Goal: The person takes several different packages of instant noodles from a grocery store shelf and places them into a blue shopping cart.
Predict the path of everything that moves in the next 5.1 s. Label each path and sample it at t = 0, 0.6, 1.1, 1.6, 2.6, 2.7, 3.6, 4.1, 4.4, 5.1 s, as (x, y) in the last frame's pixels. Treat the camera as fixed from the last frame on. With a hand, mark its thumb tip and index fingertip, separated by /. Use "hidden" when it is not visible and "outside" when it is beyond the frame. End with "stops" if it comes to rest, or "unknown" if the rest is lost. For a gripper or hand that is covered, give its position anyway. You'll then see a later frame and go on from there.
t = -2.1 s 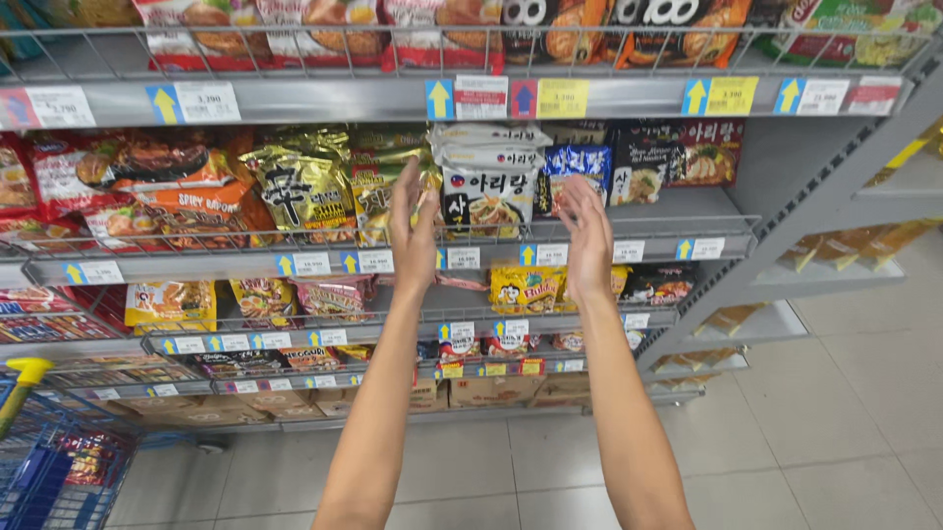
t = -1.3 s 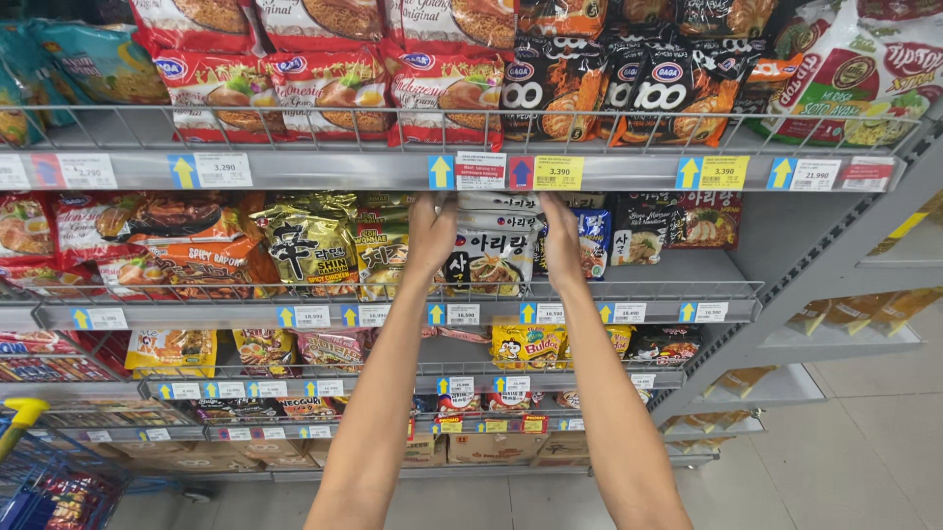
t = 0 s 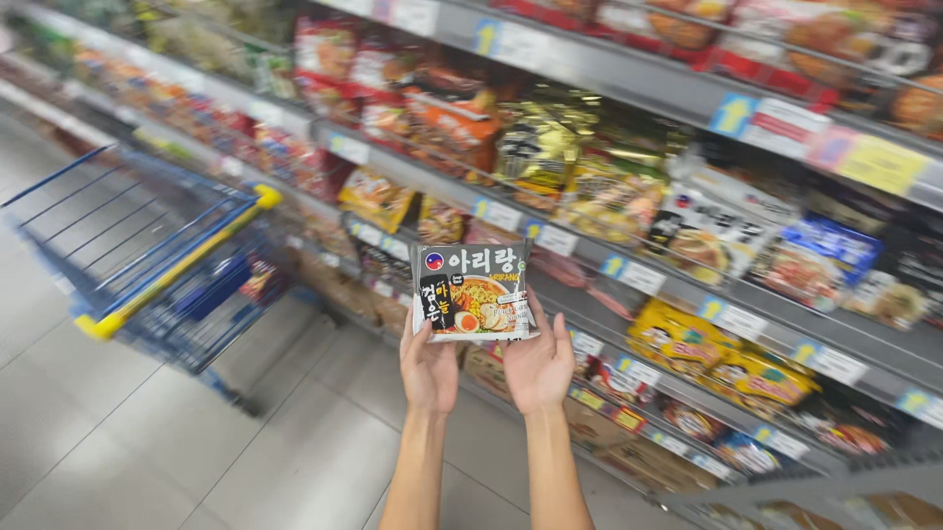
gray Arirang noodle packet: (471, 291) (242, 332) (91, 380) outside outside outside outside (61, 175) (139, 222) (213, 292)
left hand: (431, 320)/(418, 293) (201, 379)/(192, 351) (43, 447)/(33, 424) outside outside outside outside (26, 184)/(35, 179) (118, 228)/(127, 219) (190, 284)/(206, 277)
right hand: (559, 314)/(531, 288) (340, 311)/(310, 296) (191, 340)/(165, 337) (92, 309)/(71, 316) outside outside (9, 173)/(12, 177) (103, 179)/(113, 181) (152, 214)/(178, 232) (220, 298)/(223, 309)

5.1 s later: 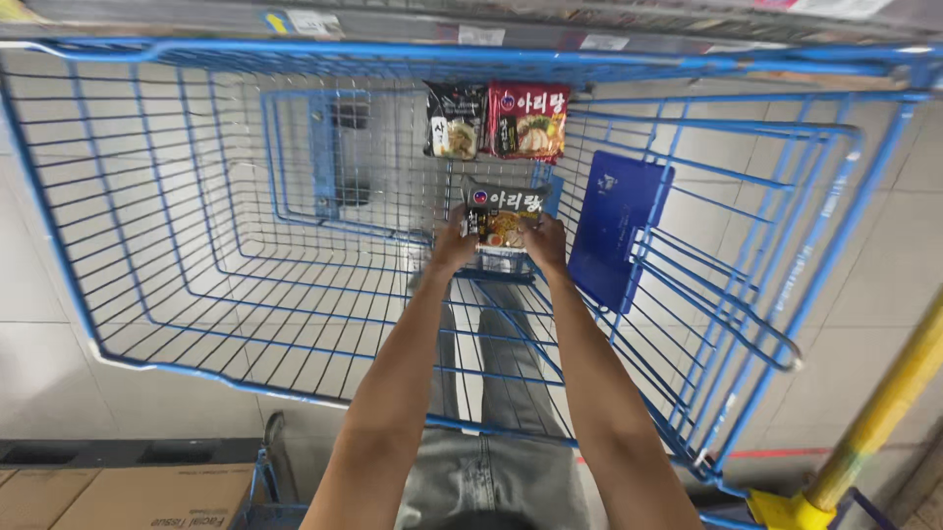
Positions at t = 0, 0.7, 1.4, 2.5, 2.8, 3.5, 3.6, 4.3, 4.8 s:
gray Arirang noodle packet: (504, 216) (512, 192) (517, 189) (510, 217) (510, 217) (510, 217) (510, 217) hidden hidden
left hand: (478, 233)/(469, 198) (499, 207)/(487, 177) (503, 202)/(489, 173) (413, 230)/(484, 197) (468, 310)/(616, 267) outside outside outside outside
right hand: (521, 218)/(529, 225) (518, 195)/(535, 198) (515, 196)/(531, 196) (705, 314)/(623, 245) (893, 477)/(806, 350) outside outside outside outside

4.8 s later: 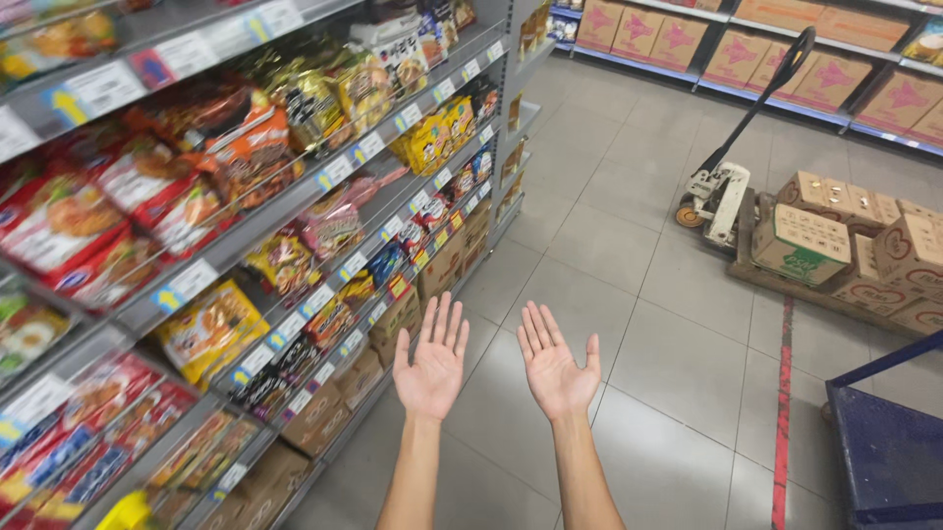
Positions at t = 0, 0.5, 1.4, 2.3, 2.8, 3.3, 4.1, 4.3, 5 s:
gray Arirang noodle packet: (383, 29) (383, 29) (383, 29) (383, 29) (395, 40) (399, 31) (427, 93) (431, 120) (413, 220)
left hand: (402, 329)/(432, 297) (478, 251)/(498, 227) (503, 186)/(501, 168) (437, 79)/(419, 66) (409, 15)/(370, 25) (406, 7)/(378, 14) (433, 93)/(406, 87) (441, 125)/(417, 119) (432, 224)/(404, 235)
right hand: (597, 334)/(544, 306) (639, 247)/(592, 231) (602, 143)/(563, 147) (492, 47)/(464, 53) (431, 15)/(421, 11) (431, 5)/(414, 3) (462, 72)/(450, 65) (463, 80)/(446, 87) (432, 180)/(414, 191)

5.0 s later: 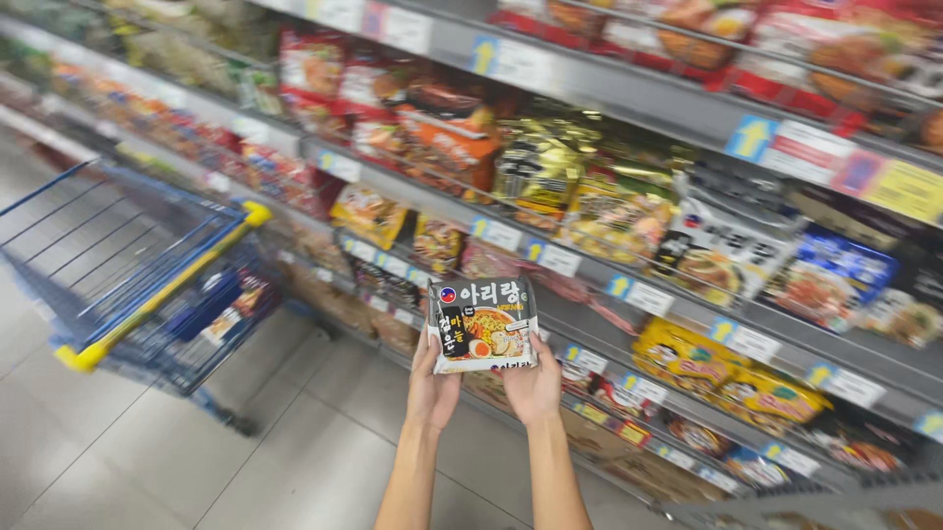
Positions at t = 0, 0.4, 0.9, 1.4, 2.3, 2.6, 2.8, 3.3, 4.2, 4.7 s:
gray Arirang noodle packet: (483, 324) (359, 337) (210, 393) (51, 441) outside outside outside outside (31, 187) (134, 229)
left hand: (437, 335)/(433, 311) (303, 362)/(304, 335) (139, 440)/(142, 412) outside outside outside outside outside outside (102, 222)/(114, 219)
right hand: (528, 330)/(520, 316) (416, 330)/(401, 319) (272, 367)/(254, 362) (121, 392)/(102, 396) outside outside outside outside (62, 184)/(75, 188) (151, 230)/(165, 233)

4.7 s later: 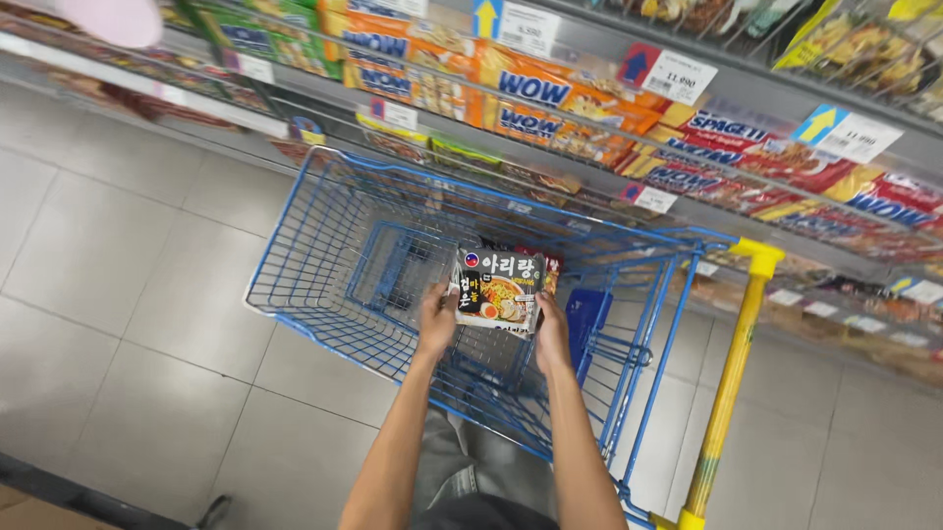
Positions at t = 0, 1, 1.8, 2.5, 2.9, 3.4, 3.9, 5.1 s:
gray Arirang noodle packet: (498, 289) (507, 315) (510, 304) (511, 316) (511, 316) (511, 316) (511, 316) hidden
left hand: (454, 288)/(456, 276) (486, 318)/(483, 299) (497, 316)/(485, 298) (500, 245)/(526, 233) (565, 227)/(626, 229) (711, 360)/(796, 378) outside outside
right hand: (537, 293)/(538, 285) (522, 312)/(524, 326) (521, 313)/(538, 319) (618, 311)/(605, 285) (776, 432)/(742, 344) outside outside outside

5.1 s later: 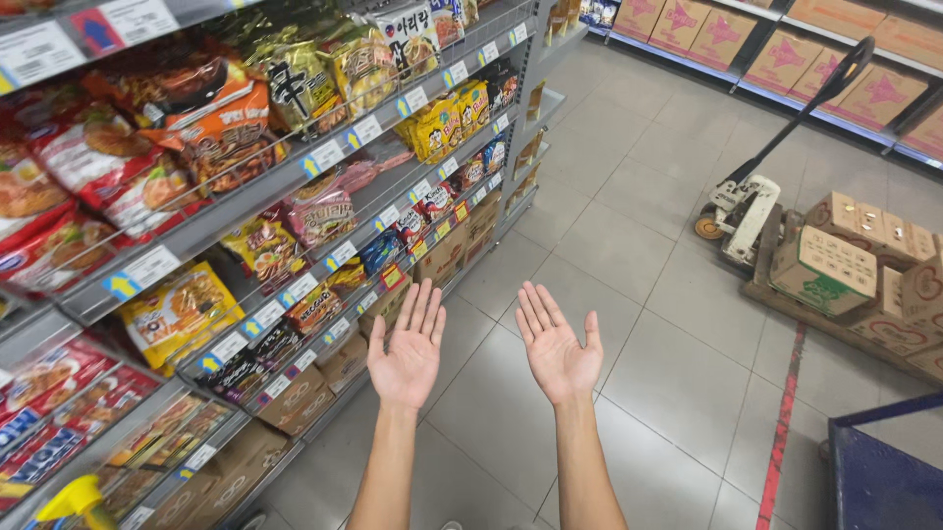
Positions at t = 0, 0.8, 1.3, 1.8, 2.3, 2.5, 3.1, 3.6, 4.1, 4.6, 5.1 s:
white Arirang noodle packet: (408, 40) (408, 40) (408, 40) (408, 40) (408, 40) (418, 47) (428, 29) (462, 81) (452, 160) (432, 239) (418, 384)
left hand: (377, 316)/(414, 284) (448, 248)/(460, 217) (455, 179)/(451, 162) (435, 105)/(424, 89) (443, 47)/(408, 47) (443, 39)/(403, 43) (451, 39)/(417, 22) (469, 77)/(430, 73) (459, 161)/(434, 165) (455, 249)/(428, 259) (466, 414)/(433, 437)
right hand: (594, 311)/(540, 287) (603, 186)/(559, 186) (566, 134)/(526, 141) (523, 66)/(487, 73) (468, 30)/(449, 30) (458, 30)/(444, 33) (464, 31)/(455, 6) (495, 60)/(482, 47) (492, 123)/(471, 132) (456, 178)/(431, 200) (417, 295)/(403, 327)

